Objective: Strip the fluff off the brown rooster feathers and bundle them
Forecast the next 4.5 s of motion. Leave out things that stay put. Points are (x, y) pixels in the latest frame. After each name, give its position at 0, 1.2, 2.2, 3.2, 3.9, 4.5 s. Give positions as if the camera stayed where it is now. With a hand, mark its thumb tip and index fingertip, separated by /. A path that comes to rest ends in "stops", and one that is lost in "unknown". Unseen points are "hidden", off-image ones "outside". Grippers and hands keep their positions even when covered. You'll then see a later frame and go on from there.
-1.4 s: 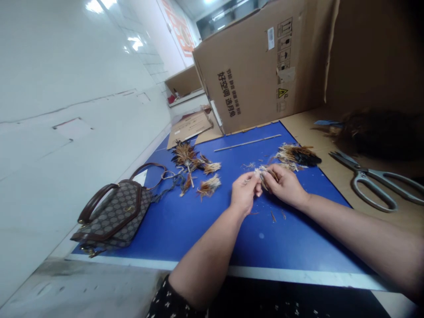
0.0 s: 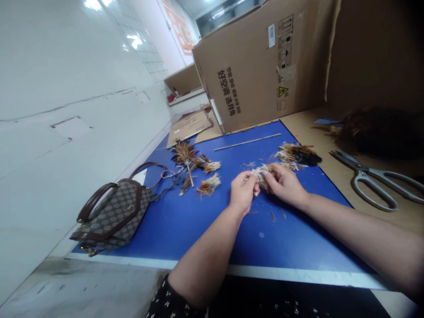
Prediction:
right hand: (261, 172)/(267, 178) (260, 175)/(268, 184) stops

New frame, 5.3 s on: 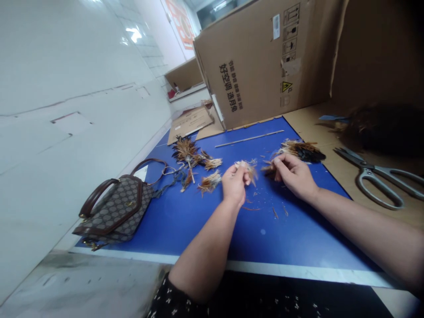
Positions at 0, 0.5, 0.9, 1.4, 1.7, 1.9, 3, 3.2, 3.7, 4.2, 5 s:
small bunch of brown rooster feathers: (247, 170) (264, 180) (264, 177) (263, 176) (264, 173) (259, 170) (265, 174) (261, 173) (265, 174) (259, 171) (262, 173)
left hand: (247, 161)/(245, 172) (265, 172)/(261, 178) (266, 173)/(267, 179) (267, 176)/(269, 167) (267, 183)/(270, 165) (263, 169)/(266, 167) (266, 172)/(270, 175) (263, 171)/(263, 172) (265, 172)/(265, 175) (261, 170)/(260, 175) (265, 172)/(265, 174)
right hand: (271, 160)/(272, 167) (263, 173)/(258, 171) (263, 171)/(259, 166) (264, 174)/(266, 183) (269, 165)/(271, 173) (270, 164)/(273, 172) (277, 155)/(280, 161) (274, 160)/(277, 165) (266, 170)/(269, 176) (265, 169)/(268, 177) (262, 174)/(270, 180)

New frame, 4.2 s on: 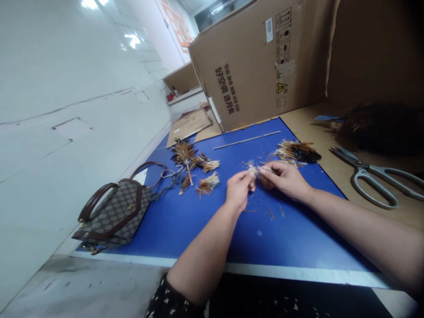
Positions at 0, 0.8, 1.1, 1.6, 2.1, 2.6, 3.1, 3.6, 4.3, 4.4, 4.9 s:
small bunch of brown rooster feathers: (255, 172) (258, 174) (255, 173) (258, 175) (261, 180) (258, 177) (261, 178) (260, 174) (260, 176) (258, 174) (256, 174)
left hand: (257, 172)/(256, 177) (260, 174)/(261, 175) (257, 171)/(257, 176) (260, 173)/(260, 174) (265, 176)/(265, 180) (261, 172)/(260, 176) (265, 175)/(266, 183) (264, 175)/(263, 181) (263, 175)/(262, 183) (261, 173)/(259, 181) (259, 171)/(257, 175)
right hand: (260, 171)/(263, 178) (257, 176)/(265, 181) (262, 168)/(262, 176) (258, 174)/(264, 188) (260, 172)/(261, 189) (260, 171)/(263, 188) (263, 168)/(263, 171) (268, 160)/(271, 165) (276, 154)/(278, 158) (278, 151)/(282, 157) (258, 173)/(259, 176)

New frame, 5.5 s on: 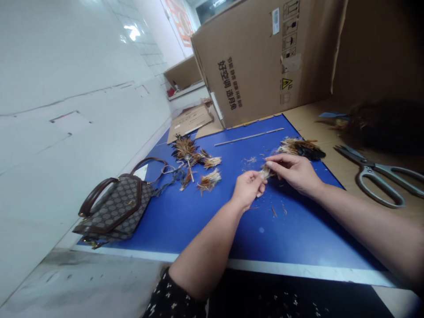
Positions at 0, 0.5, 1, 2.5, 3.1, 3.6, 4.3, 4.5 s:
small bunch of brown rooster feathers: (264, 174) (259, 172) (254, 168) (260, 175) (262, 174) (262, 179) (262, 181) (258, 176)
left hand: (269, 174)/(264, 180) (262, 169)/(259, 177) (256, 165)/(253, 172) (265, 171)/(264, 176) (267, 173)/(265, 182) (265, 172)/(263, 181) (265, 172)/(265, 177) (256, 167)/(260, 169)
right hand: (267, 164)/(266, 162) (277, 152)/(279, 157) (263, 165)/(266, 171) (261, 172)/(261, 169) (264, 172)/(259, 165) (263, 174)/(256, 170) (263, 175)/(255, 171) (263, 171)/(257, 162)

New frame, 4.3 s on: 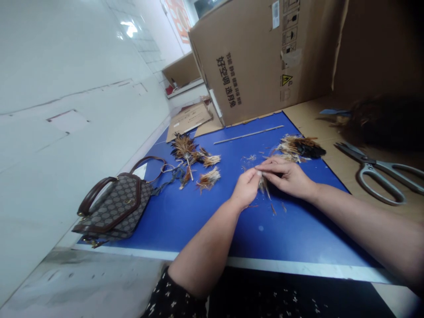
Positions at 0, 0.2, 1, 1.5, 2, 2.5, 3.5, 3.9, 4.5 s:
small bunch of brown rooster feathers: (262, 179) (258, 174) (267, 174) (266, 177) (248, 168) (262, 180) (218, 164) (225, 163) (241, 161)
left hand: (265, 171)/(265, 175) (256, 165)/(260, 167) (264, 169)/(267, 176) (266, 170)/(269, 172) (247, 159)/(249, 162) (266, 171)/(266, 180) (212, 151)/(214, 154) (219, 152)/(221, 152) (239, 158)/(243, 158)
right hand: (263, 173)/(254, 169) (263, 169)/(256, 160) (265, 171)/(267, 180) (264, 176)/(263, 183) (275, 155)/(277, 165) (266, 171)/(256, 167) (254, 256)/(228, 244) (247, 194)/(237, 187) (281, 230)/(256, 211)

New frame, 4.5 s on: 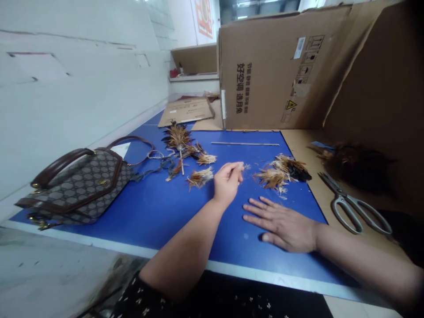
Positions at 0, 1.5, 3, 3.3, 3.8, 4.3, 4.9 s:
small bunch of brown rooster feathers: (242, 168) (240, 168) (255, 182) (256, 182) (256, 184) (265, 188) (261, 181)
loose clump of tan and brown feathers: (272, 178) (272, 178) (266, 176) stops
left hand: (241, 165)/(243, 165) (236, 167)/(240, 169) (253, 175)/(256, 184) (255, 174)/(258, 182) (254, 182)/(260, 182) (261, 194)/(269, 186) (255, 187)/(264, 177)
right hand: (264, 240)/(245, 219) (260, 187)/(252, 176) (268, 181)/(269, 175) (276, 172)/(274, 171) (276, 170)/(276, 171) (273, 172)/(272, 171) (270, 179)/(266, 174)

